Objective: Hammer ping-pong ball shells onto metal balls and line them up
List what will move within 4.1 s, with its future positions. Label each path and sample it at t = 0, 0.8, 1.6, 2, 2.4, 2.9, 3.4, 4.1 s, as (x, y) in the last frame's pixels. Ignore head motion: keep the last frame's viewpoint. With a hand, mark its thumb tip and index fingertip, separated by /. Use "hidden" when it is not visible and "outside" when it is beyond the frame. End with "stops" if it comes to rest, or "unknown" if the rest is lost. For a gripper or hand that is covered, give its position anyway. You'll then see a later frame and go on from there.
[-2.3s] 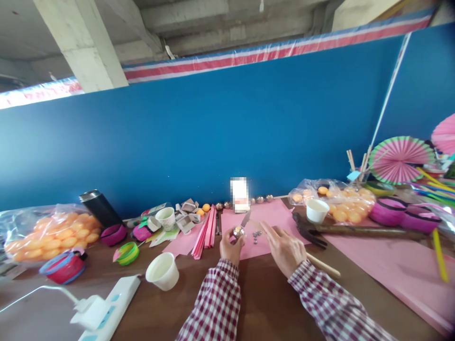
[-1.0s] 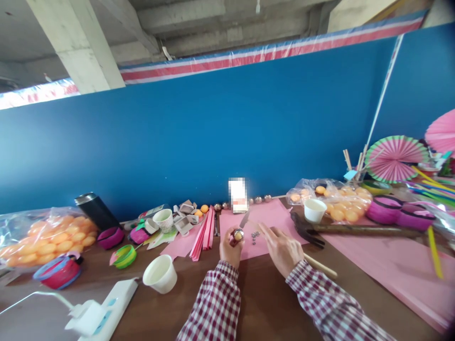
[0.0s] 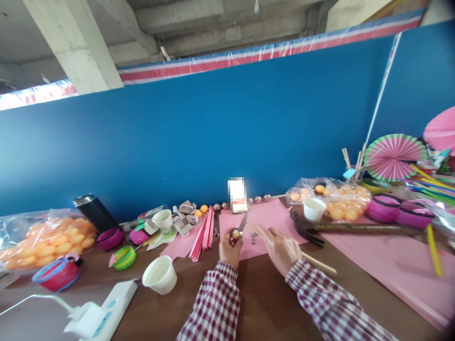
small wooden-handled hammer: (279, 242) (277, 242) (297, 235) (294, 237) (296, 242) stops
left hand: (242, 239)/(235, 225) (239, 231)/(233, 224) (241, 234)/(232, 225) (244, 237)/(236, 227) (241, 243)/(232, 234) outside/(203, 326) outside outside
right hand: (267, 236)/(259, 220) (267, 236)/(257, 220) (285, 227)/(273, 216) (282, 229)/(272, 219) (289, 237)/(280, 222) outside/(357, 321) outside/(359, 328) outside

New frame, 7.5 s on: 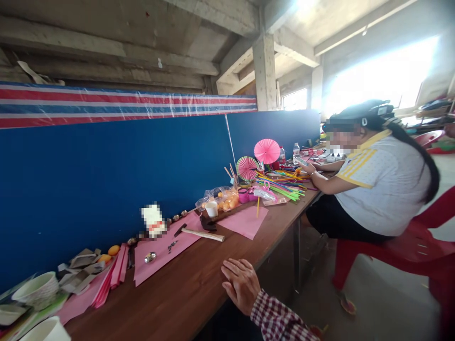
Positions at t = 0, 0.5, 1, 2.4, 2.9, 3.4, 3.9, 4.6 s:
right hand: (226, 283)/(221, 269) (227, 283)/(220, 270) (227, 283)/(221, 271) (227, 286)/(222, 272) (227, 286)/(222, 272) (227, 287)/(222, 272) (227, 287)/(222, 272) (170, 250)/(169, 248)

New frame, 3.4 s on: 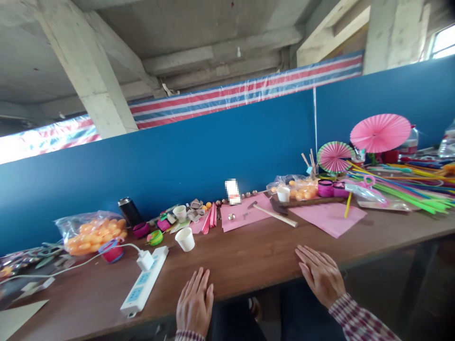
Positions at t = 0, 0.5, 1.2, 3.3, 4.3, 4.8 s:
metal ball with ping-pong shell: (232, 217) (232, 217) (232, 217) (240, 235) stops
left hand: (210, 288)/(209, 270) (210, 288)/(209, 270) (232, 228)/(230, 219) (242, 238)/(240, 228) stops
right hand: (302, 265)/(297, 250) (302, 265)/(297, 250) (247, 215)/(245, 214) (254, 227)/(251, 227) (259, 225)/(258, 228) (256, 223)/(256, 225)

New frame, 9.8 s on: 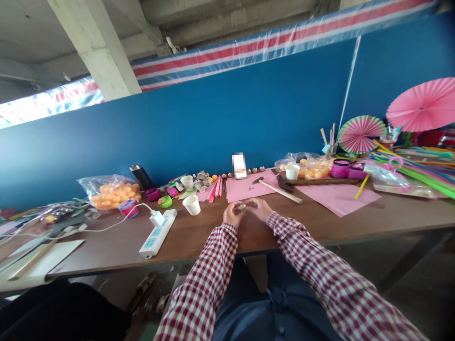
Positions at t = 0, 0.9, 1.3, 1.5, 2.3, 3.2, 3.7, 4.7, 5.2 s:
left hand: (247, 213)/(242, 204) (242, 205)/(241, 202) (242, 205)/(241, 202) (243, 205)/(241, 202) (241, 204)/(240, 203) (244, 207)/(242, 202) (246, 209)/(244, 201) stops

